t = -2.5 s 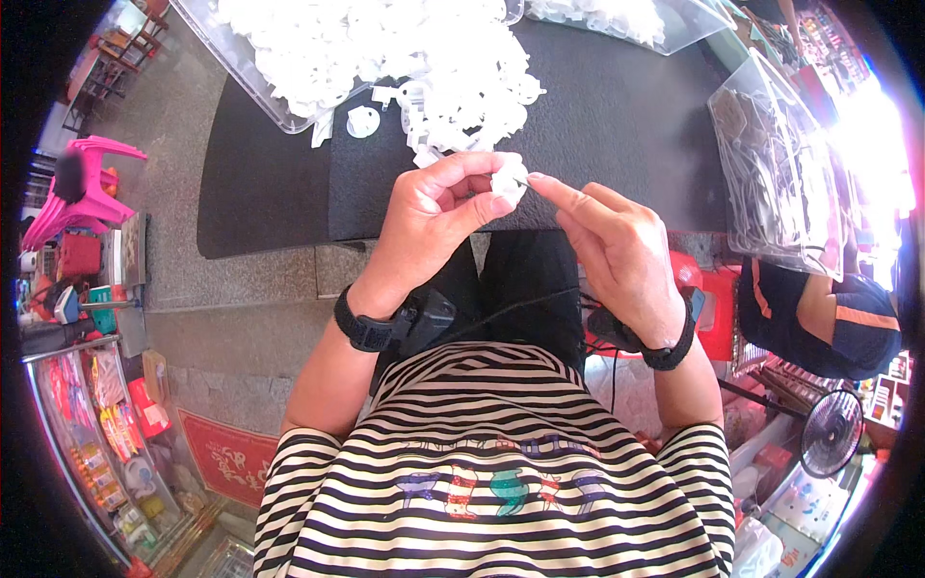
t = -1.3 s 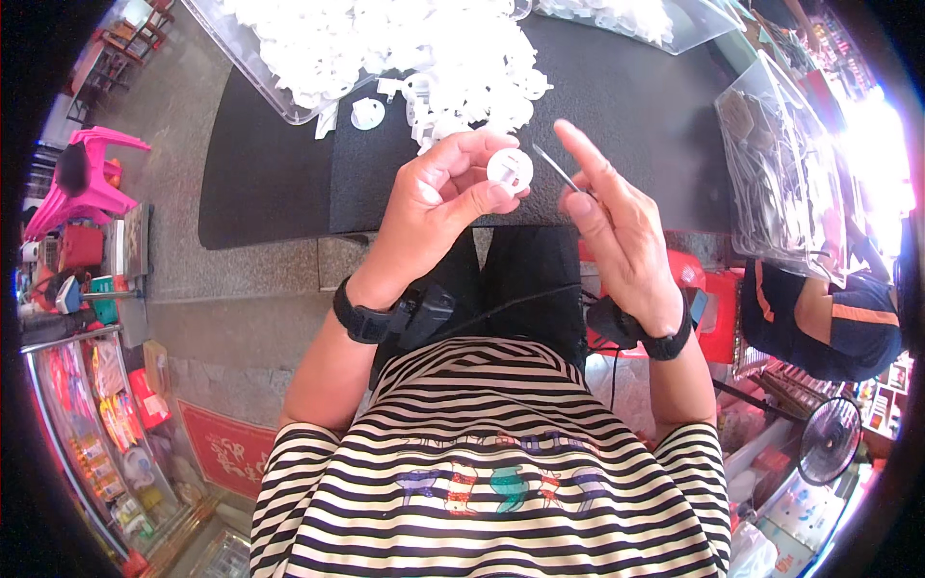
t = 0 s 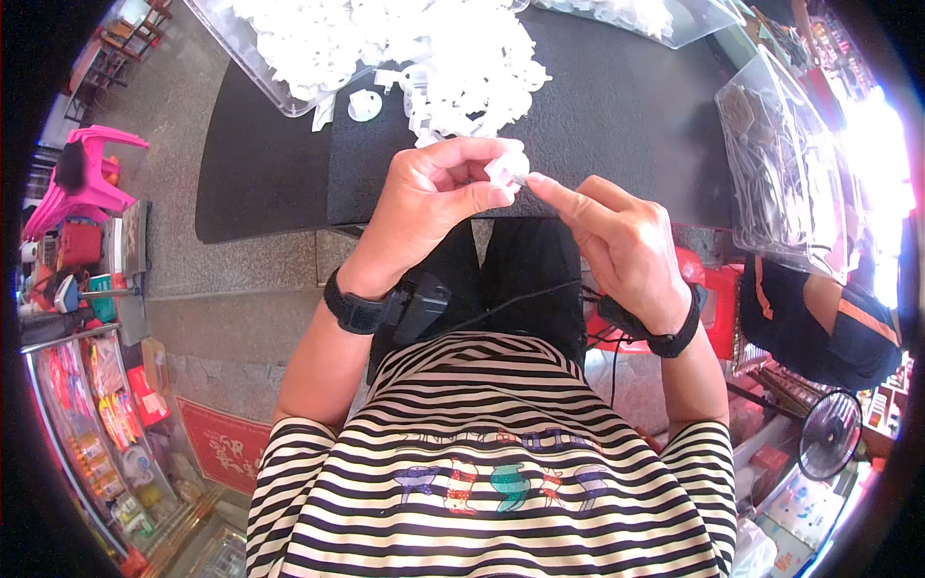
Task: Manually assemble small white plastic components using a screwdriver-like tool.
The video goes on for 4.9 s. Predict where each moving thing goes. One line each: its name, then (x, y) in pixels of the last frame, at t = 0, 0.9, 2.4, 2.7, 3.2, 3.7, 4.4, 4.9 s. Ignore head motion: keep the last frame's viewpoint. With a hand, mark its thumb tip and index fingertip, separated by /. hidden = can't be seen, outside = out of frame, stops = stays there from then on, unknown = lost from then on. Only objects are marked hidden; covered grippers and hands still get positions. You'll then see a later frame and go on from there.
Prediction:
yellow-handled screwdriver-like tool: (522, 179) (530, 176) (522, 169) (518, 170) (519, 165) (539, 166) (584, 203) (537, 171)
small round white plastic part: (507, 171) (509, 166) (504, 163) (503, 164) (505, 164) (502, 159) (497, 152) (503, 158)
left hand: (506, 191)/(513, 148) (508, 195)/(512, 150) (500, 185)/(502, 148) (500, 185)/(505, 149) (502, 185)/(504, 148) (498, 180)/(500, 145) (493, 172)/(494, 136) (500, 176)/(502, 140)
right hand: (580, 219)/(541, 178) (589, 229)/(548, 179) (573, 219)/(543, 168) (567, 215)/(536, 167) (578, 213)/(542, 160) (586, 226)/(560, 163) (588, 227)/(569, 168) (577, 227)/(556, 176)

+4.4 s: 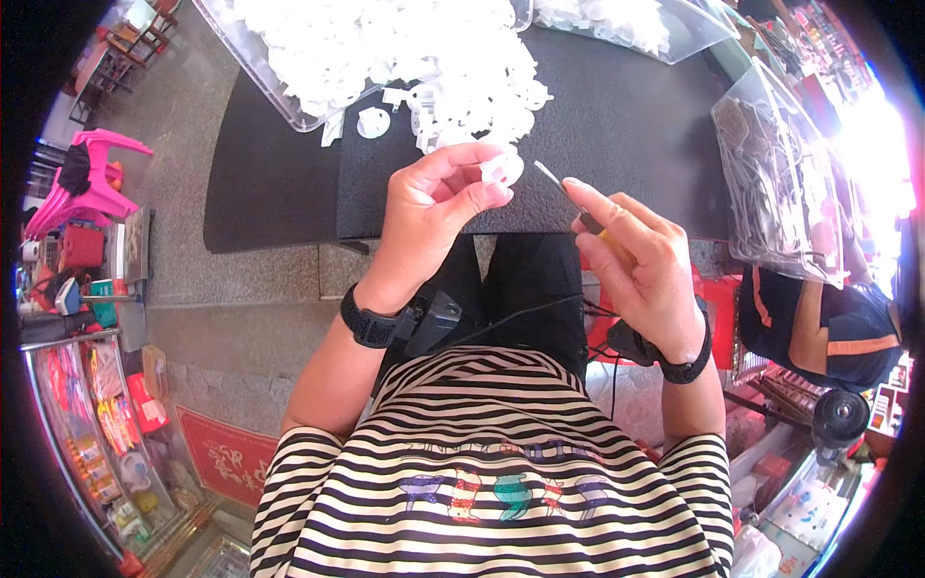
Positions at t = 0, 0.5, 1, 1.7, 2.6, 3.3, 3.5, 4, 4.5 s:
yellow-handled screwdriver-like tool: (585, 218) (540, 187) (537, 188) (530, 190) (531, 187) (550, 182) (535, 190) (520, 194) (600, 195)
small round white plastic part: (502, 169) (508, 175) (508, 176) (509, 182) (505, 175) (504, 169) (507, 171) (516, 181) (508, 173)
left hand: (497, 189)/(499, 153) (505, 192)/(506, 158) (507, 191)/(509, 154) (509, 194)/(511, 162) (501, 192)/(500, 158) (503, 188)/(502, 153) (506, 193)/(505, 156) (512, 203)/(517, 170) (506, 193)/(502, 152)
right hand: (589, 241)/(570, 185) (578, 241)/(558, 193) (576, 239)/(555, 193) (568, 238)/(544, 192) (573, 237)/(552, 196) (581, 242)/(568, 188) (580, 253)/(559, 198) (566, 249)/(536, 196) (576, 226)/(570, 152)

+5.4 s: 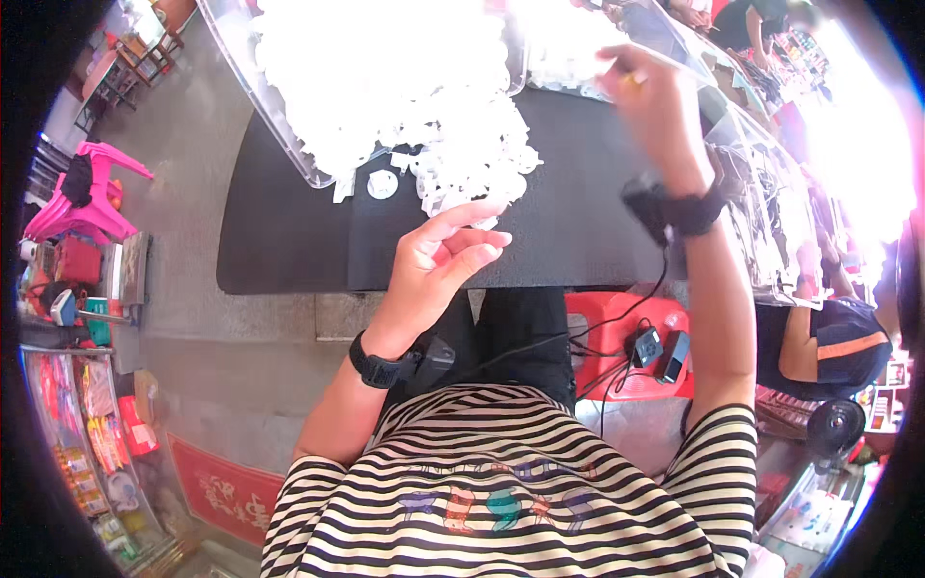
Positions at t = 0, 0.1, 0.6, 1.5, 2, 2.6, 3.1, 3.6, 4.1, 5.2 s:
yellow-handled screwdriver-like tool: (632, 79) (562, 141) (594, 170) (573, 242) (570, 235) (570, 228) (531, 241) (526, 240) (547, 264) (543, 253)
small round white plastic part: hidden hidden (560, 183) (536, 258) (526, 261) (511, 235) (510, 235) (511, 236) hidden (517, 241)
left hand: (495, 249)/(499, 205) (500, 259)/(509, 217) (510, 252)/(517, 212) (529, 259)/(528, 234) (523, 266)/(527, 241) (513, 249)/(513, 221) stops
right hand: (606, 78)/(610, 60) (542, 153)/(547, 134) (565, 188)/(562, 173) (550, 267)/(547, 241) (548, 259)/(541, 227) (559, 250)/(552, 207) (559, 283)/(543, 241) (559, 284)/(540, 243) (561, 280)/(537, 246) (574, 290)/(554, 255)

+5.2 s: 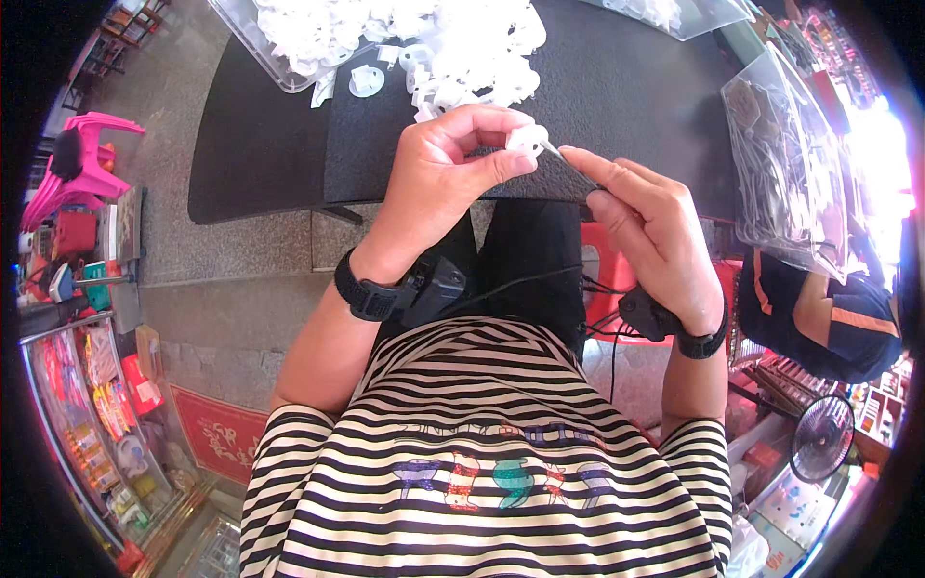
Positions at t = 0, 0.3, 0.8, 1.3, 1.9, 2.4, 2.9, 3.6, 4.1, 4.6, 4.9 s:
yellow-handled screwdriver-like tool: (558, 155) (544, 152) (541, 168) (577, 145) (547, 163) (536, 164) (544, 162) (543, 165) (530, 167) (594, 190) (544, 155)
small round white plastic part: (526, 142) (528, 146) (536, 162) (538, 150) (527, 147) (527, 151) (529, 147) (531, 153) (530, 154) (520, 144) (520, 145)
left hand: (528, 159)/(527, 126) (528, 164)/(528, 129) (534, 180)/(540, 150) (535, 173)/(544, 136) (524, 168)/(533, 123) (523, 174)/(532, 132) (527, 174)/(533, 128) (527, 180)/(535, 139) (527, 178)/(536, 136) (522, 160)/(525, 122) (519, 158)/(526, 124)
right hand: (596, 203)/(572, 158) (592, 203)/(564, 154) (598, 209)/(562, 161) (544, 170)/(543, 100) (594, 216)/(566, 164) (587, 221)/(554, 165) (598, 220)/(565, 164) (592, 222)/(562, 172) (578, 224)/(546, 170) (592, 216)/(575, 162) (584, 211)/(562, 159)

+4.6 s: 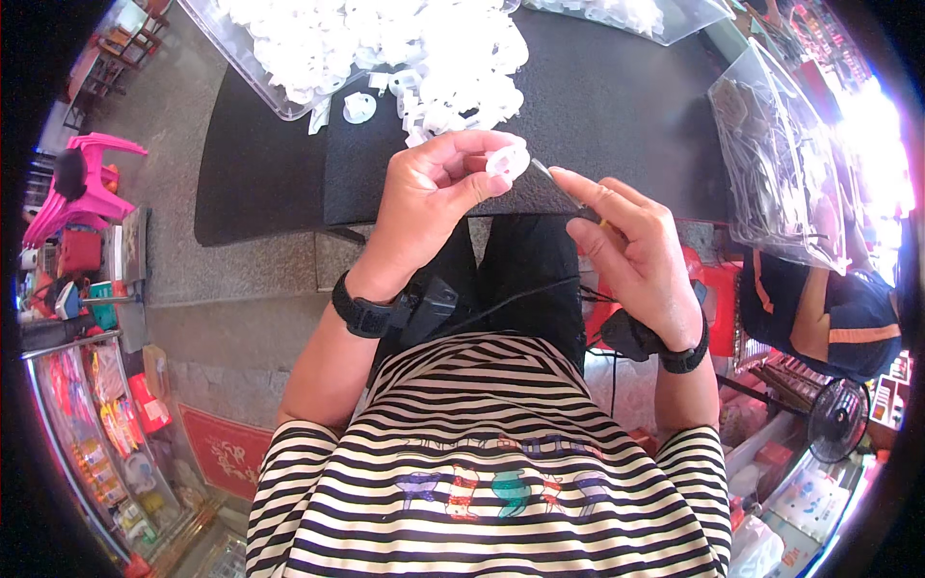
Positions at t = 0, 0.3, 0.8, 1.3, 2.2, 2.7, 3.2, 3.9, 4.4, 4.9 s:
yellow-handled screwdriver-like tool: (578, 202) (528, 171) (524, 171) (535, 171) (520, 170) (541, 173) (522, 171) (578, 160) (571, 122) outside
small round white plastic part: (506, 162) (505, 163) (507, 163) (508, 159) (506, 166) (500, 155) (507, 164) (507, 163) (521, 148) outside
right hand: (578, 228)/(558, 177) (570, 224)/(545, 174) (568, 212)/(536, 168) (577, 217)/(548, 170) (562, 214)/(538, 173) (572, 218)/(551, 172) (562, 214)/(538, 171) (545, 181)/(547, 118) (540, 144)/(532, 92) outside

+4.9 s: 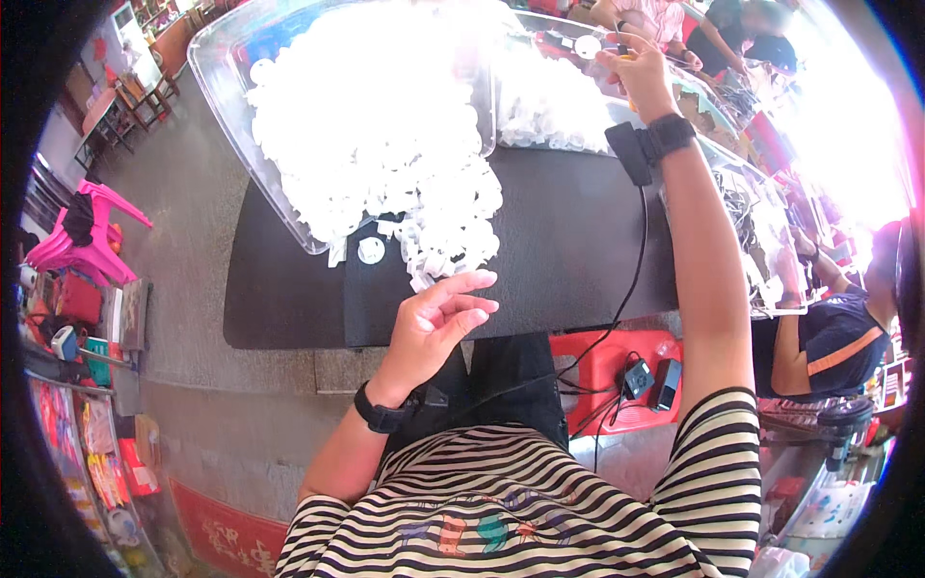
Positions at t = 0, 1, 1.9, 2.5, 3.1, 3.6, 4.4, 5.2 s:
yellow-handled screwdriver-like tool: (622, 53) (508, 188) (536, 232) (541, 249) (528, 267) (531, 286) (529, 274) (524, 308)
small round white plastic part: hidden hidden (514, 244) (513, 259) (502, 279) (497, 296) (483, 293) (481, 286)
left hand: (480, 314)/(484, 277) (474, 315)/(484, 292) (467, 288)/(476, 272) (480, 282)/(477, 255) (496, 292)/(496, 260) (496, 306)/(499, 276) (486, 305)/(489, 275) (479, 301)/(480, 268)
right hand: (592, 53)/(600, 42) (491, 207)/(494, 194) (522, 254)/(518, 239) (523, 274)/(523, 255) (514, 291)/(513, 273) (518, 297)/(508, 282) (495, 294)/(494, 268) (526, 322)/(509, 285)

